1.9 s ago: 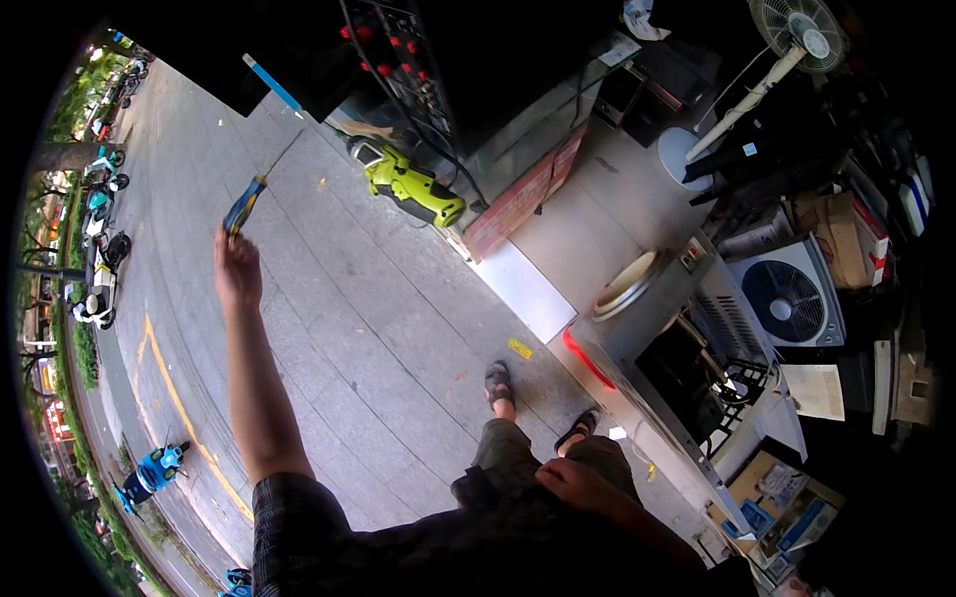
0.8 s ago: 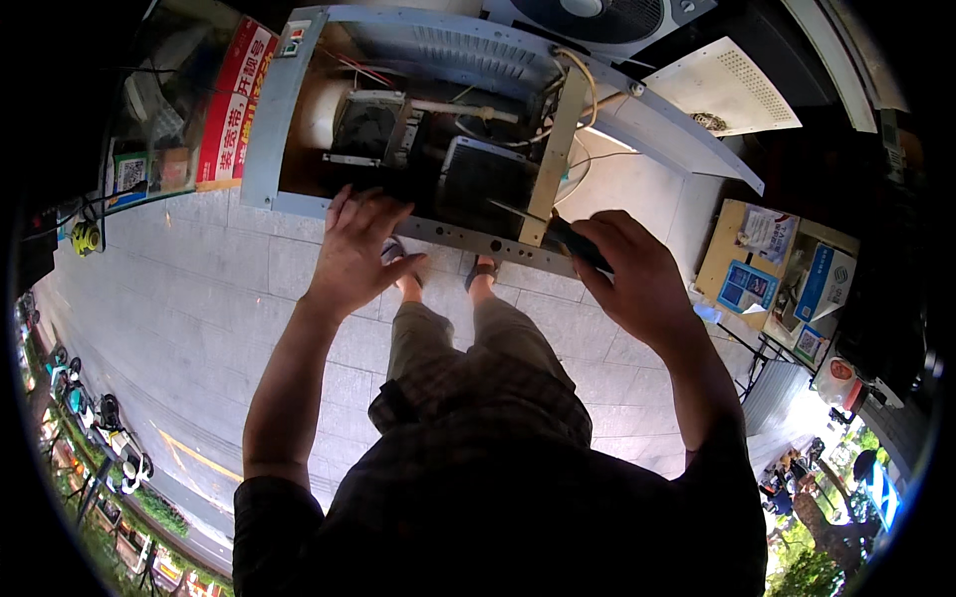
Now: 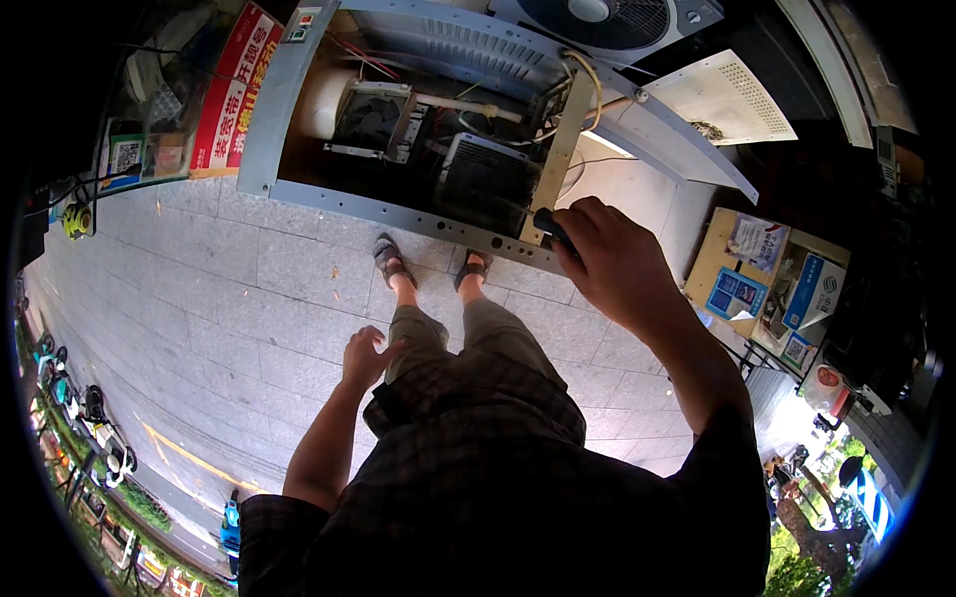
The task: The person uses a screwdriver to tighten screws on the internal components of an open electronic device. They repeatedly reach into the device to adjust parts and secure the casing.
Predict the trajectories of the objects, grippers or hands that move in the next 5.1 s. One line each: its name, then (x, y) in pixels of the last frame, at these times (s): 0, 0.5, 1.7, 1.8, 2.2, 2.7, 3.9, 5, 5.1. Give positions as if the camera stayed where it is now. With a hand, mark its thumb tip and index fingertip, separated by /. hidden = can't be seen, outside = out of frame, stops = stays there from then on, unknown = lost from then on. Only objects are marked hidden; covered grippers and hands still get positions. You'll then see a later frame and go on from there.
left hand: (402, 345)/(381, 338) (420, 208)/(416, 173) (447, 192)/(445, 176) stops

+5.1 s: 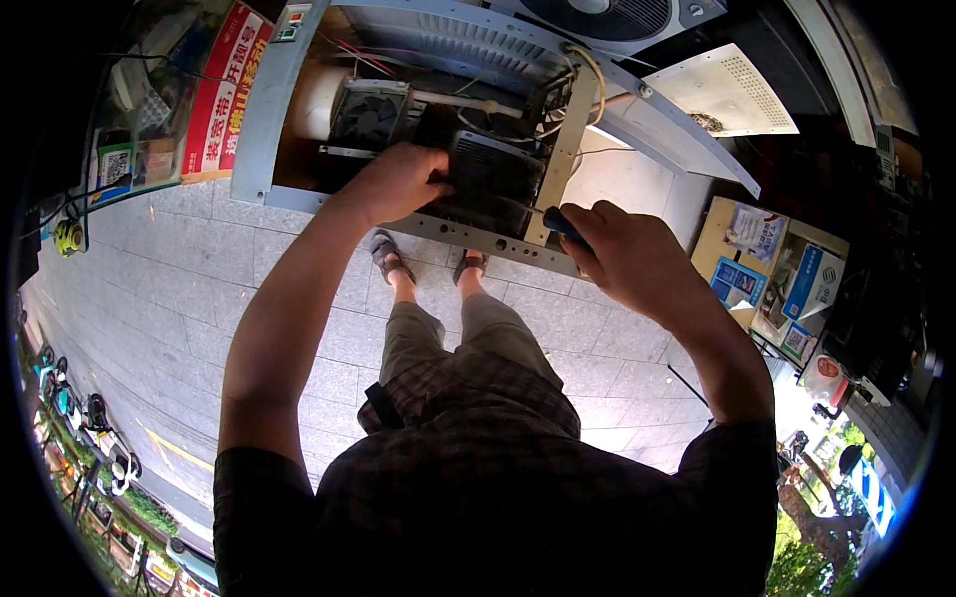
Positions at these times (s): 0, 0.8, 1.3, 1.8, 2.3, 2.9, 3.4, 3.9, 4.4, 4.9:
right hand: (574, 247)/(575, 213) (568, 240)/(568, 212) (580, 248)/(568, 209) (569, 252)/(565, 213) (585, 251)/(559, 214) (588, 254)/(591, 221) (565, 255)/(571, 222) (565, 251)/(571, 220) (563, 253)/(565, 217) (558, 259)/(557, 221)

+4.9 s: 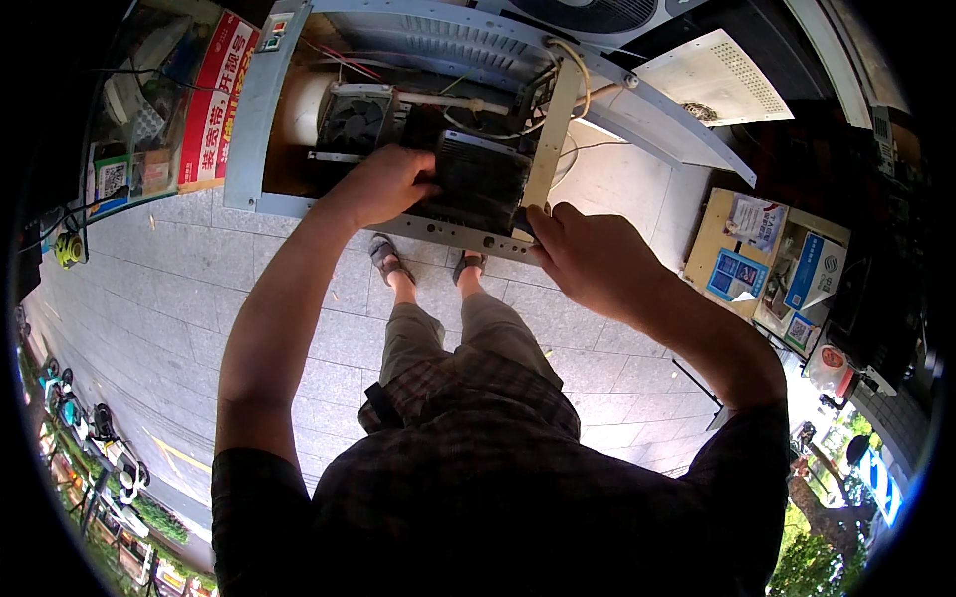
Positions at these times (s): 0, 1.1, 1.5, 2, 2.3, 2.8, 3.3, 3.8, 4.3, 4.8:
blue and yellow screwdriver: (521, 218) (165, 457) hidden hidden (97, 395) (85, 380) hidden (38, 279) (39, 258) (46, 284)
wooden-handled brush: hidden hidden hidden (41, 277) (61, 230) (55, 225) (61, 364) (216, 335) (503, 164) (484, 172)
left hand: (436, 190)/(434, 179) (348, 327)/(365, 312) (195, 380)/(206, 374) (100, 342)/(103, 322) (173, 363)/(175, 344) (157, 353)/(156, 334) (58, 286)/(56, 281) (66, 264)/(59, 258) (57, 269)/(54, 264) (75, 290)/(81, 280)
right hand: (546, 254)/(544, 216) (456, 368)/(446, 335) (348, 362)/(348, 345) (48, 273)/(53, 262) (64, 214)/(70, 202) (60, 210)/(63, 200) (81, 356)/(73, 348) (234, 332)/(237, 328) (508, 162)/(500, 163) (491, 179)/(492, 187)

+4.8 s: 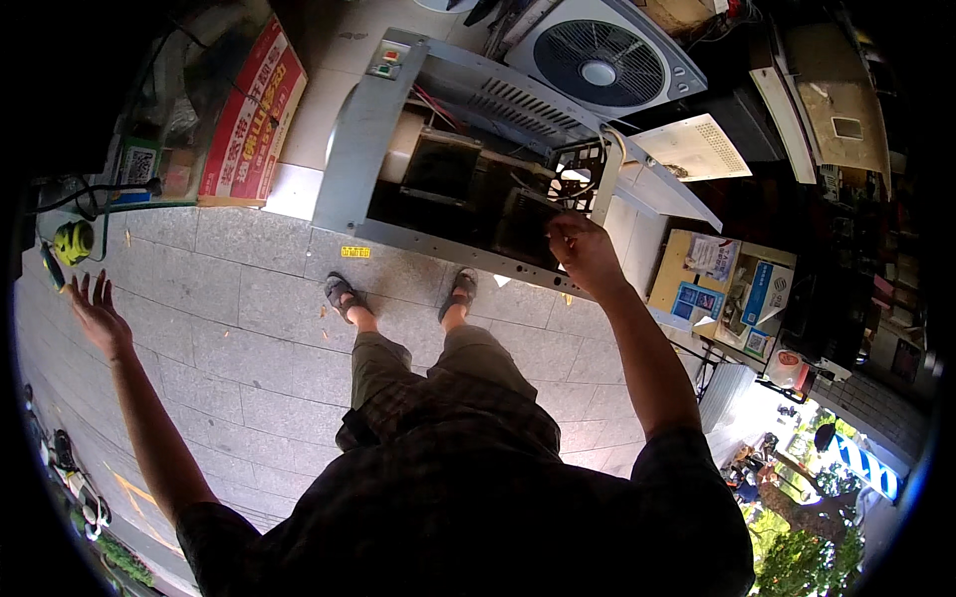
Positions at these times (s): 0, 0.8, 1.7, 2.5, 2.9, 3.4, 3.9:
blue and yellow screwdriver: (52, 266) (385, 378) stops
wooden-handled brush: (557, 227) (548, 208) (557, 209) (535, 200) (521, 200) (528, 208) (559, 219)
left hand: (72, 287)/(76, 278) (369, 375)/(364, 371) (369, 422)/(370, 426) (362, 404)/(364, 409) (368, 398)/(367, 401) stops
right hand: (553, 232)/(550, 237) (538, 223)/(539, 220) (552, 229)/(564, 223) (525, 215)/(538, 210) (513, 213)/(529, 210) (520, 224)/(541, 218) (549, 232)/(566, 229)

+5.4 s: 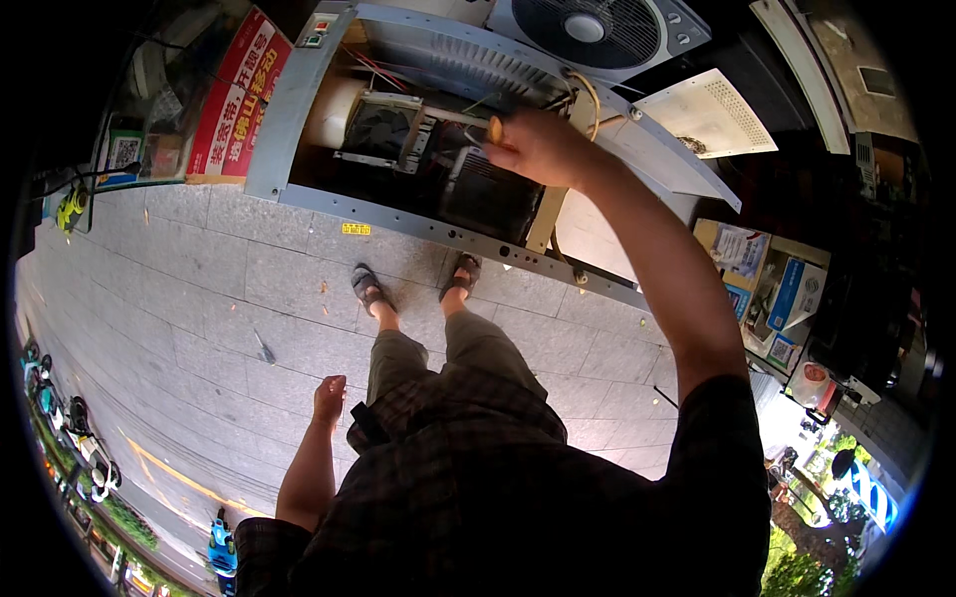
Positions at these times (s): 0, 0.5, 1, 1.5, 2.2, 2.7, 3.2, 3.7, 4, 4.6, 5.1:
wooden-handled brush: (494, 133) (500, 125) (492, 119) (441, 164) (492, 184) (480, 180) (465, 228) (474, 210) (479, 206) (489, 197) (498, 190)
left hand: (343, 377)/(344, 377) (347, 396)/(348, 397) (350, 395)/(350, 395) (349, 400)/(351, 401) (347, 396)/(347, 395) (344, 392)/(344, 392) stops
right hand: (486, 155)/(505, 155) (493, 146)/(523, 152) (475, 138)/(493, 144) (431, 188)/(447, 182) (476, 202)/(504, 201) (466, 200)/(495, 205) (456, 237)/(478, 229) (487, 215)/(483, 215) (508, 243)/(508, 242) (509, 239)/(526, 237) (499, 189)/(508, 191)

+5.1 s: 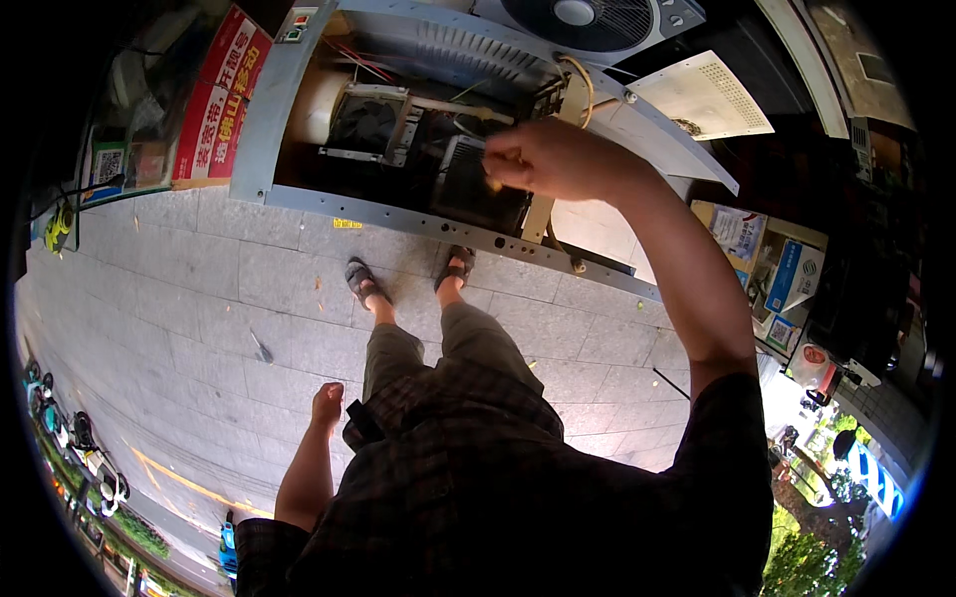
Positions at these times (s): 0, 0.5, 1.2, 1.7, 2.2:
wooden-handled brush: (493, 181) (484, 142) (492, 131) (493, 190) (298, 327)
left hand: (341, 386)/(341, 386) (342, 380)/(342, 380) (356, 399)/(361, 398) (382, 348)/(384, 325) (270, 337)/(295, 320)
right hand: (494, 179)/(504, 181) (479, 162)/(482, 160) (491, 127)/(501, 132) (515, 219)/(511, 198) (389, 391)/(357, 353)

